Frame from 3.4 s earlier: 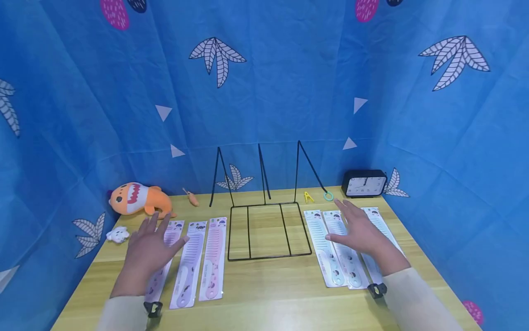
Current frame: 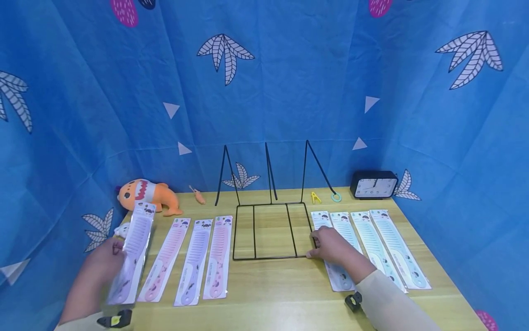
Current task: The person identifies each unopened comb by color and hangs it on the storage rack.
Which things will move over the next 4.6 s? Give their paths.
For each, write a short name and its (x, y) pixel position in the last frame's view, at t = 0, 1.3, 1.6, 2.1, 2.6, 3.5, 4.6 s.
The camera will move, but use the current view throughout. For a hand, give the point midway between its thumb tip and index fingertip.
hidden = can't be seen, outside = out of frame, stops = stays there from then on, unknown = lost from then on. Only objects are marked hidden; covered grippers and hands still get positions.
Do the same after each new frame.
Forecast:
packaged purple comb: hidden (207, 238) (216, 237) (221, 236) (224, 227) (228, 189) (230, 179)

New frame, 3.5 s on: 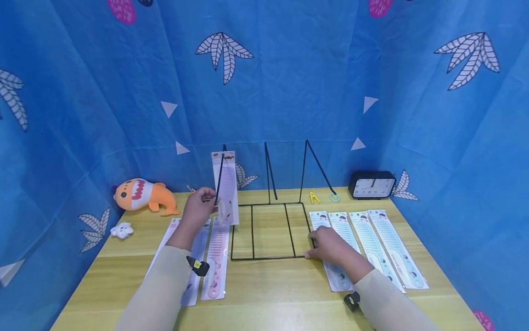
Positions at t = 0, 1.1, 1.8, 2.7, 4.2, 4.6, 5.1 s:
packaged pink comb: (161, 250) (161, 250) (161, 250) (161, 250) (151, 261) (148, 251) (155, 235)
left hand: (220, 196) (224, 186) (214, 190) (161, 259) (147, 261) (146, 250) (155, 243)

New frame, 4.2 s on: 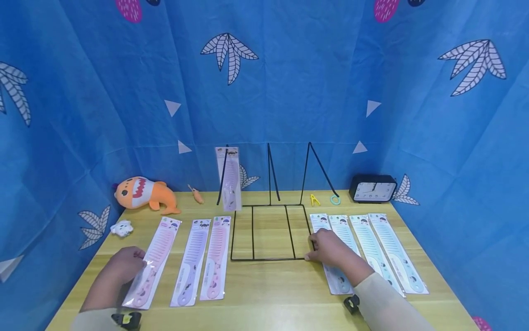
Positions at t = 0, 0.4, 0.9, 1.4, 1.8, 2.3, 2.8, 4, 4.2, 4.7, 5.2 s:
packaged pink comb: (154, 260) (151, 250) (160, 234) (195, 238) (241, 240) (264, 234) (264, 230) (267, 189) (268, 185) (268, 179) (268, 176)
left hand: (147, 259) (146, 249) (155, 242) (190, 242) (226, 245) (249, 239) (251, 234) (260, 199) (261, 195) (262, 189) (262, 187)

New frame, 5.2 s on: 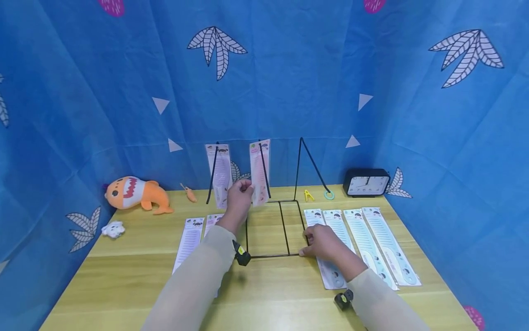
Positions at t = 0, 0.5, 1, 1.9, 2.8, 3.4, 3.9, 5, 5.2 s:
packaged purple comb: (185, 249) (185, 249) (185, 249) (185, 249) (181, 260) (174, 260) (168, 252) (204, 237) (212, 236)
left hand: (255, 184) (254, 184) (243, 208) (188, 247) (181, 242) (171, 243) (165, 234) (199, 228) (207, 228)

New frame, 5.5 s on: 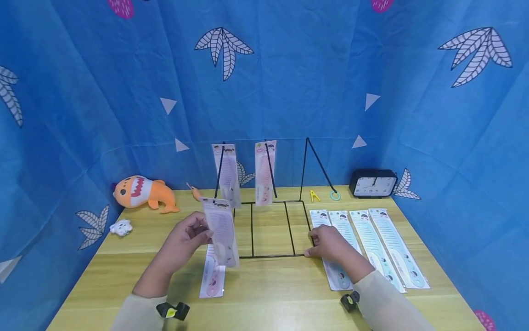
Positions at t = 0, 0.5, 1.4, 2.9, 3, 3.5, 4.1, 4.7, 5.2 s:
packaged purple comb: (222, 234) (223, 225) (226, 191) (227, 183) stops
packaged pink comb: (212, 271) (212, 271) (212, 271) (212, 271) (212, 271) (212, 271) (211, 250) (195, 250) (194, 251)
left hand: (215, 227) (214, 218) (217, 186) (218, 185) (217, 188) (217, 231) (213, 250) (190, 249) (191, 253)

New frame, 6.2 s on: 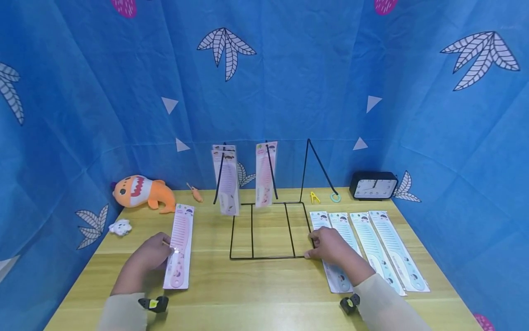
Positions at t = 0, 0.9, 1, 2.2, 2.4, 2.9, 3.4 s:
packaged pink comb: (179, 246) (195, 227) (200, 230) (272, 234) (271, 234) (273, 232) (269, 217)
left hand: (175, 245) (200, 227) (205, 230) (261, 244) (261, 244) (262, 240) (261, 228)

